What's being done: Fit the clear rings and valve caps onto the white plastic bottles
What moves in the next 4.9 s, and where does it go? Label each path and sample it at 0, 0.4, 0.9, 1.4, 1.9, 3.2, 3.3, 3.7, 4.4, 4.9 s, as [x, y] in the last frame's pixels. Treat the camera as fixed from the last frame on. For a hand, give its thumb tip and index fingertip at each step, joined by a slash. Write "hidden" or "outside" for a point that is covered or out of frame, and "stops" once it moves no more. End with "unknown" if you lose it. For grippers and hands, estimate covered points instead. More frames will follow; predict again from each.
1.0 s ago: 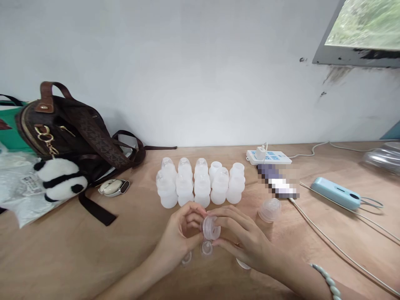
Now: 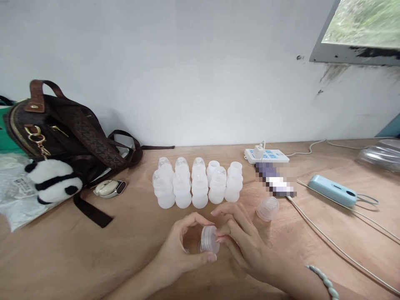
clear silicone valve nipple: [214, 239] [210, 240] [212, 226] [209, 224] [206, 234] [238, 213] [244, 204] [228, 209] [232, 216] [230, 219]
clear plastic screw ring: [208, 239] [200, 239] [202, 226] [200, 223] [198, 233] [230, 216] [233, 205] [221, 211] [223, 217] [223, 219]
white plastic bottle: [214, 170] [214, 170] [214, 170] [211, 169] [245, 166] [204, 218] [201, 216] [200, 216] [202, 221] [202, 222]
left hand: [217, 257]/[212, 231] [206, 259]/[195, 232] [206, 238]/[206, 219] [201, 235]/[205, 216] [191, 247]/[205, 225] [197, 224]/[201, 216] [196, 218]/[198, 212] [194, 216]/[198, 210] [198, 222]/[203, 214] [200, 223]/[205, 215]
right hand: [223, 231]/[221, 241] [227, 231]/[224, 244] [240, 200]/[231, 200] [218, 167]/[212, 169] [264, 164]/[268, 170] [243, 211]/[240, 215] [249, 202]/[246, 207] [235, 208]/[231, 211] [223, 225]/[220, 201] [225, 213]/[223, 203]

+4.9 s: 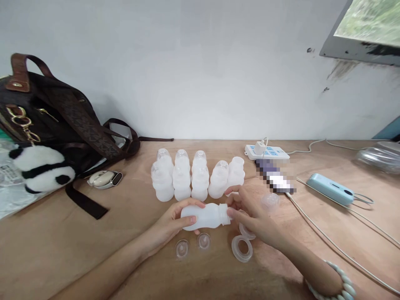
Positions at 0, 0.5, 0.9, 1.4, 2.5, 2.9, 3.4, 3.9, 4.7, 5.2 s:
clear silicone valve nipple: [231, 214] [233, 214] [233, 219] [233, 220] [238, 211] [240, 217] [243, 226] [243, 230] stops
clear plastic screw ring: [224, 214] [225, 214] [225, 219] [223, 219] [229, 213] [233, 222] [232, 226] [233, 230] stops
white plastic bottle: [203, 217] [204, 216] [202, 219] [200, 218] [206, 217] [208, 228] [207, 231] stops
clear dome cap: [268, 205] [268, 205] [268, 205] hidden [246, 212] [242, 220] [241, 226] [241, 230] stops
left hand: [201, 218]/[205, 209] [201, 218]/[206, 206] [202, 219]/[202, 209] [197, 218]/[199, 209] [203, 230]/[204, 210] [212, 249]/[212, 226] [207, 245]/[211, 228] [208, 250]/[211, 233] [207, 252]/[209, 232] [207, 245]/[208, 226]
right hand: [227, 208]/[224, 198] [227, 203]/[224, 209] [221, 224]/[227, 221] [248, 192]/[248, 199] [243, 192]/[242, 200] [234, 202]/[234, 212] [227, 221]/[225, 217] [228, 225]/[235, 224] [236, 244]/[234, 224] [235, 244]/[237, 225]

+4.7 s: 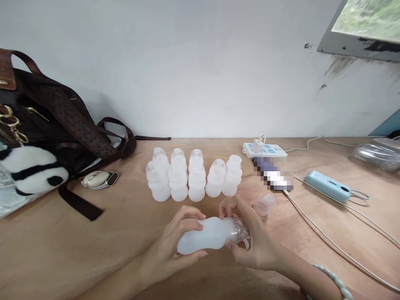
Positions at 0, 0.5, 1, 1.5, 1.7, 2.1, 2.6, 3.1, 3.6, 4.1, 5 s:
clear silicone valve nipple: [241, 231] [241, 231] [236, 208] [227, 191] [225, 187] [222, 185] [222, 177] [215, 169] stops
clear silicone valve nipple: [201, 242] [201, 242] [201, 242] [201, 242] [201, 242] [201, 242] [201, 242] [201, 242] [201, 242] [207, 236] [207, 236]
clear plastic screw ring: [230, 230] [230, 230] [227, 211] [226, 196] [224, 192] [221, 191] [221, 183] [215, 176] stops
clear plastic screw ring: [244, 245] [244, 245] [244, 245] [244, 245] [244, 245] [244, 245] [244, 245] [244, 245] [236, 248] [204, 240] [201, 240]
white plastic bottle: [202, 236] [202, 234] [208, 218] [222, 206] [220, 201] [217, 201] [218, 194] [214, 186] stops
white plastic bottle with clear cap: [215, 178] [215, 178] [215, 178] [215, 178] [215, 178] [215, 178] [214, 171] [215, 161] stops
clear dome cap: [239, 230] [239, 230] [234, 209] [227, 190] [225, 186] [222, 184] [222, 177] [215, 169] stops
left hand: [203, 253]/[205, 233] [203, 246]/[204, 226] [208, 234]/[210, 205] [205, 230]/[209, 207] [205, 227]/[211, 210] [201, 222]/[207, 215] [201, 223]/[207, 219] [201, 221]/[208, 219] [187, 255]/[206, 240] [208, 253]/[208, 223] [214, 254]/[209, 230]
right hand: [233, 244]/[230, 224] [232, 244]/[233, 225] [215, 230]/[221, 201] [223, 204]/[226, 197] [221, 204]/[226, 200] [221, 212]/[230, 220] [217, 222]/[211, 219] [219, 221]/[216, 216] [244, 260]/[229, 251] [206, 252]/[198, 236] [211, 244]/[206, 237]

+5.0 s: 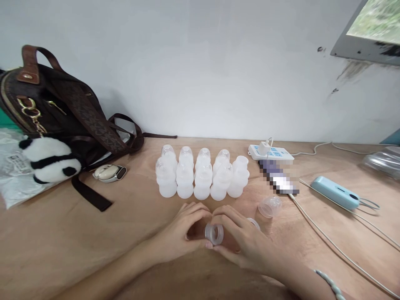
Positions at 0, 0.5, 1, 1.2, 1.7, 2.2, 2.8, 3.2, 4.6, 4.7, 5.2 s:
clear silicone valve nipple: [212, 233] [212, 235] [212, 239] [215, 234] [214, 232] [214, 242] [218, 239] [217, 228] [213, 237] [213, 236] [231, 218]
clear plastic screw ring: [214, 233] [211, 235] [211, 241] [212, 237] [209, 231] [208, 241] [212, 240] [211, 231] [207, 241] [208, 240] [215, 250]
white plastic bottle: [239, 179] [239, 179] [239, 179] [239, 179] [239, 179] [239, 179] [239, 179] [239, 179] [220, 211] stops
left hand: [219, 251]/[214, 227] [217, 253]/[214, 211] [219, 266]/[215, 236] [221, 267]/[217, 236] [213, 245]/[212, 232] [217, 253]/[202, 246] [214, 253]/[208, 246] [216, 243]/[213, 235] [203, 259]/[216, 242] [204, 258]/[215, 241] [208, 267]/[222, 243]
right hand: [217, 241]/[212, 234] [211, 244]/[205, 225] [215, 233]/[212, 242] [220, 227]/[215, 239] [223, 226]/[220, 236] [218, 236]/[230, 251] [222, 234]/[236, 245] [248, 191]/[245, 189] [230, 208]/[245, 217] [235, 205]/[239, 205] [217, 256]/[204, 241]

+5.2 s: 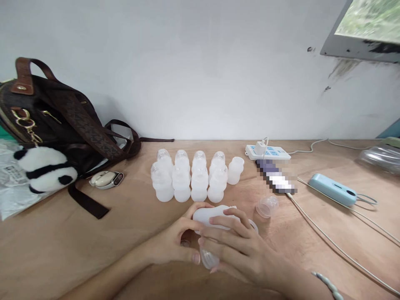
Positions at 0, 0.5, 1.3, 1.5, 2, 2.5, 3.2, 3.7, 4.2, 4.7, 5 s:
clear silicone valve nipple: [226, 221] [242, 203] [241, 211] [241, 211] [240, 214] [240, 215] [240, 208] [240, 204] [239, 203] [245, 216] [243, 216]
clear plastic screw ring: [209, 254] [233, 204] [232, 213] [231, 212] [232, 215] [231, 215] [236, 219] [229, 207] [229, 206] [233, 215] [232, 215]
white plastic bottle: [212, 216] [206, 209] [208, 218] [208, 218] [209, 218] [208, 217] [212, 226] [208, 215] [207, 213] [208, 220] [208, 219]
clear dome cap: [271, 204] [271, 204] [271, 204] [271, 204] [271, 204] [271, 204] [271, 204] [276, 187] [284, 186] [245, 217] [243, 216]
left hand: [202, 272]/[218, 246] [192, 212]/[198, 210] [202, 232]/[207, 210] [203, 226]/[208, 209] [202, 221]/[207, 209] [201, 219]/[207, 210] [205, 246]/[209, 217] [204, 232]/[204, 209] [203, 230]/[203, 206] [204, 237]/[206, 212] [205, 237]/[207, 213]
right hand: [212, 260]/[199, 245] [231, 212]/[225, 194] [229, 211]/[228, 203] [229, 214]/[228, 210] [233, 205]/[230, 204] [231, 215]/[224, 205] [228, 211]/[241, 217] [258, 183]/[273, 191] [267, 179]/[270, 184] [224, 224]/[221, 204] [228, 219]/[226, 207]

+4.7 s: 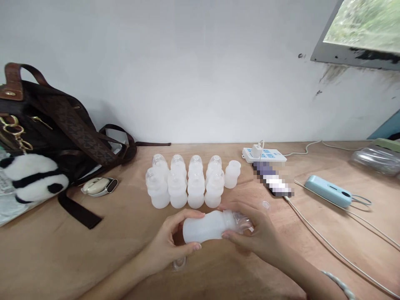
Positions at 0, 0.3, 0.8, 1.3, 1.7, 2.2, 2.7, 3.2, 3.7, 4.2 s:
clear silicone valve nipple: [242, 223] [241, 222] [266, 196] [257, 184] [244, 177] [241, 176] stops
clear silicone valve nipple: [179, 262] [179, 262] [179, 262] [179, 262] [179, 262] [177, 260] [190, 236] [191, 235] [207, 241] [209, 244]
clear plastic screw ring: [230, 222] [229, 222] [254, 199] [250, 186] [242, 184] [239, 182] stops
clear plastic screw ring: [246, 236] [246, 236] [246, 236] [246, 236] [246, 236] [246, 236] [246, 236] [246, 235] [221, 241] [208, 245]
white plastic bottle: [205, 227] [205, 227] [232, 207] [236, 192] stops
clear dome cap: [242, 223] [240, 222] [266, 196] [256, 184] [244, 177] [241, 176] stops
left hand: [201, 245]/[203, 219] [202, 246]/[204, 219] [190, 230]/[202, 206] [197, 290]/[212, 233] outside/[210, 252] [181, 288]/[197, 258] [197, 246]/[198, 238] [176, 247]/[200, 233] [203, 248]/[211, 237] [212, 272]/[212, 233]
right hand: [221, 231]/[218, 210] [225, 226]/[223, 213] [245, 199]/[252, 189] [240, 190]/[253, 176] [235, 191]/[242, 182] [235, 195]/[238, 180] [250, 184]/[250, 181] [248, 236]/[246, 234] [224, 249]/[211, 235] [211, 241]/[211, 249]

